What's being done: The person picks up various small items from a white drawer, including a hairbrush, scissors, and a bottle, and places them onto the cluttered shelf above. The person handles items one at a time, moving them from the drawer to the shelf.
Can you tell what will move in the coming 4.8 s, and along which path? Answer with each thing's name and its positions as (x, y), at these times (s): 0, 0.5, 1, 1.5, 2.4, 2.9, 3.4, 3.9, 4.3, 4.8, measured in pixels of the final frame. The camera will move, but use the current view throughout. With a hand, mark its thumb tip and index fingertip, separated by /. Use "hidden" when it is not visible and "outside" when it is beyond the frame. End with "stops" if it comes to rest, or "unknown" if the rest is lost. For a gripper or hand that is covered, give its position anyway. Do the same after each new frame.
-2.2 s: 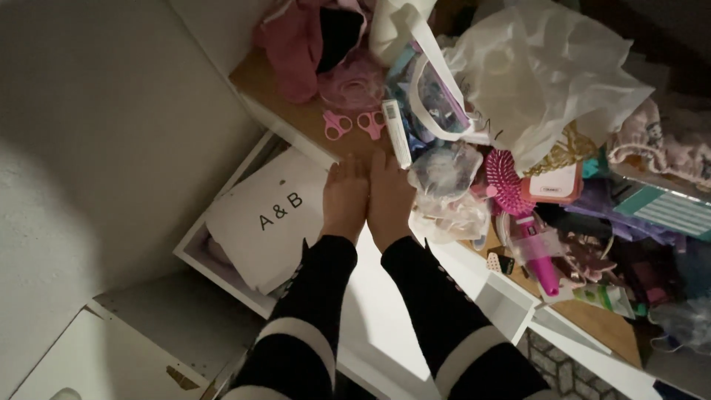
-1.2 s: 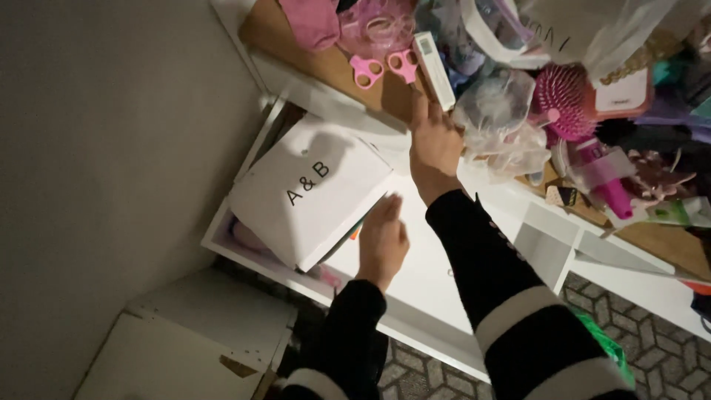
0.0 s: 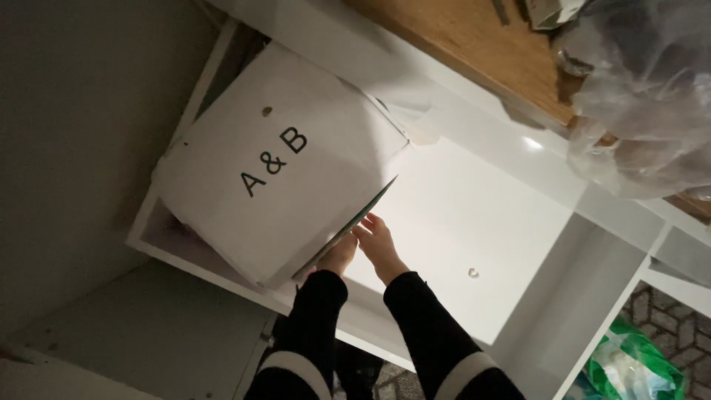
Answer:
orange shampoo bottle: (356, 231) (369, 225) (376, 232) (398, 267) outside hidden hidden outside outside outside
left hand: (358, 244)/(352, 246) (363, 245)/(351, 245) (370, 253)/(365, 254) (390, 297)/(380, 290) (524, 247)/(451, 123) outside outside outside (415, 16)/outside (323, 245)/(317, 230)
right hand: (351, 222)/(369, 215) (355, 232)/(377, 230) (368, 255)/(371, 258) (388, 294)/(385, 291) (447, 199)/(488, 138) outside outside outside (479, 3)/outside (365, 232)/(361, 237)

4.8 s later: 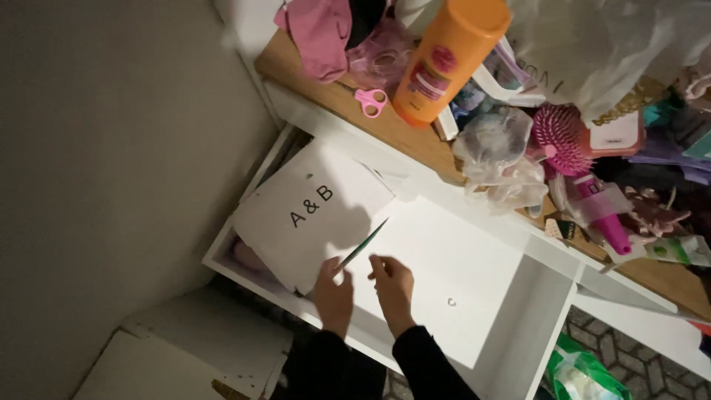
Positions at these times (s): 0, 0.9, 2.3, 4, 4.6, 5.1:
white A & B box: (311, 213) (331, 211) (410, 271) (421, 309) (530, 378) outside
left hand: (345, 268)/(340, 259) (318, 273)/(315, 282) (356, 278)/(356, 280) (335, 326)/(356, 299) (384, 329)/(423, 324) unknown
right hand: (372, 255)/(369, 260) (355, 276)/(357, 278) (452, 317)/(452, 314) (474, 330)/(469, 336) outside/(566, 390) outside

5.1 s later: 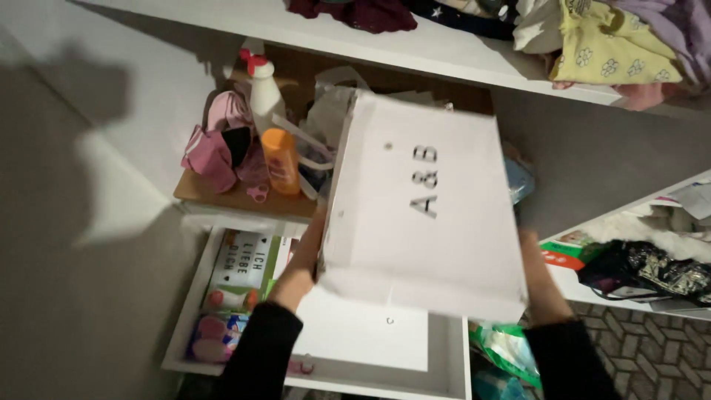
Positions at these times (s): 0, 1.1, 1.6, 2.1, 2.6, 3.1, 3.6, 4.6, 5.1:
white A & B box: (422, 200) (379, 120) (380, 127) stops
cream pacifier: hidden hidden hidden (280, 378) (280, 378) (280, 378) (288, 380) (301, 383) (309, 313)
left hand: (323, 196)/(334, 201) (376, 139)/(352, 147) (414, 132)/(389, 151) (390, 246)/(393, 258) (339, 356)/(347, 364) (317, 393)/(322, 398) (297, 388)/(297, 389) (299, 381)/(301, 378) (302, 312)/(302, 310)
right hand: (489, 256)/(486, 251) (436, 130)/(433, 131) (425, 153)/(419, 151) (399, 245)/(390, 252) (340, 353)/(332, 357) (318, 390)/(315, 392) (313, 391)/(310, 390) (307, 381)/(309, 378) (315, 316)/(316, 309)

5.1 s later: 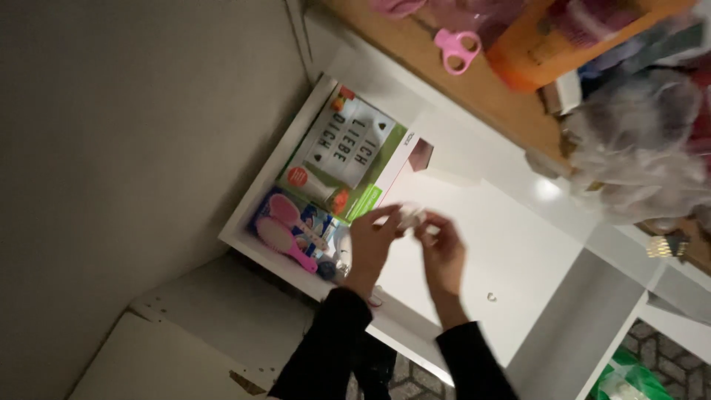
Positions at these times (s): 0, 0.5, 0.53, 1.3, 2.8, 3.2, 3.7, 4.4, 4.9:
cream pacifier: (410, 218) (508, 87) (508, 87) (498, 85) hidden (524, 92) stops
pale pink pacifier: hidden hidden hidden hidden (372, 303) (386, 264) (466, 143) (474, 89) (477, 83)
left hand: (400, 211)/(397, 205) (489, 78)/(488, 68) (490, 78)/(488, 66) (500, 92)/(490, 67) (366, 296)/(363, 298) (387, 259)/(383, 258) (446, 138)/(440, 124) (433, 113)/(449, 78) (439, 115)/(446, 84)
right hand: (417, 227)/(424, 217) (502, 109)/(522, 81) (500, 106)/(519, 79) (498, 102)/(518, 79) (373, 303)/(379, 297) (388, 269)/(392, 261) (454, 163)/(476, 136) (466, 106)/(485, 80) (477, 99)/(514, 77)

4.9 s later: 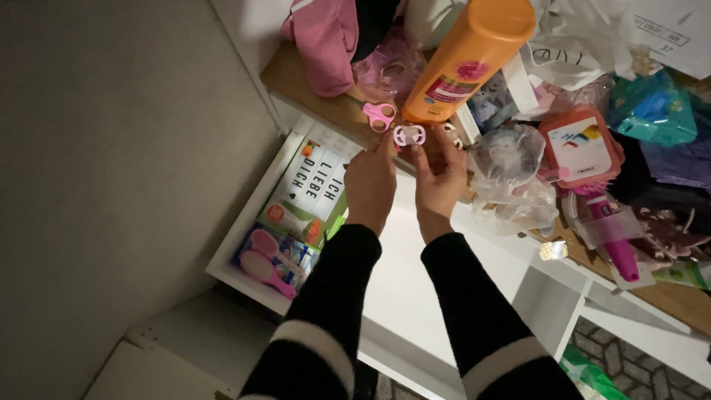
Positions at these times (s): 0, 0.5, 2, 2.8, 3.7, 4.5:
pale pink pacifier: (409, 136) (408, 166) stops
dark blue pacifier: hidden hidden hidden (315, 289) (399, 170) (424, 145)
left hand: (389, 159)/(392, 135) (392, 153)/(382, 149) (312, 305)/(310, 305) (319, 298)/(310, 274) (379, 206)/(374, 168) (402, 173)/(414, 161)
right hand: (417, 146)/(442, 128) (418, 147)/(441, 148) (315, 306)/(316, 299) (319, 293)/(316, 291) (407, 176)/(408, 166) (440, 152)/(441, 170)

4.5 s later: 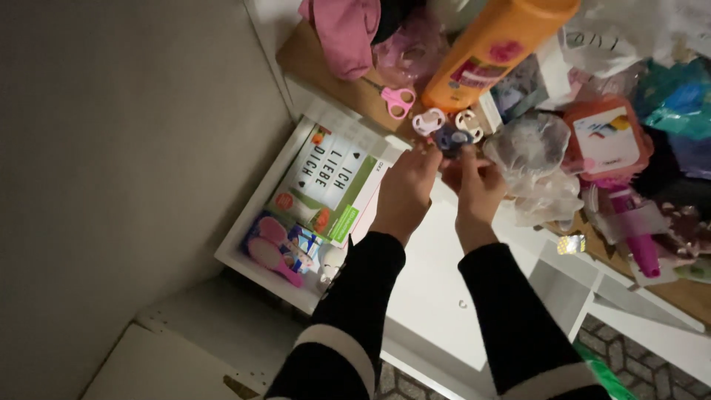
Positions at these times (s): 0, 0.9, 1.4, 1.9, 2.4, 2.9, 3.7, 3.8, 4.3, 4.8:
dark blue pacifier: (451, 138) (453, 172) stops
small pink baby brush with white bristles: hidden hidden (342, 313) (343, 313) (342, 324) (341, 303) (364, 165) (367, 148) (359, 117) (359, 106)
left hand: (428, 166)/(442, 154) (336, 292)/(330, 274) (330, 306)/(327, 305) (331, 308)/(330, 305) (328, 318)/(328, 315) (335, 307)/(333, 293) (355, 181)/(335, 152) (360, 171)/(341, 135) (363, 160)/(349, 116) (368, 151)/(358, 117)
right hand: (465, 146)/(464, 166) (407, 256)/(389, 253) (347, 322)/(351, 310) (337, 315)/(348, 317) (344, 329)/(346, 326) (355, 314)/(352, 312) (369, 186)/(377, 175) (371, 168)/(378, 157) (364, 135)/(367, 125) (375, 136)/(366, 122)

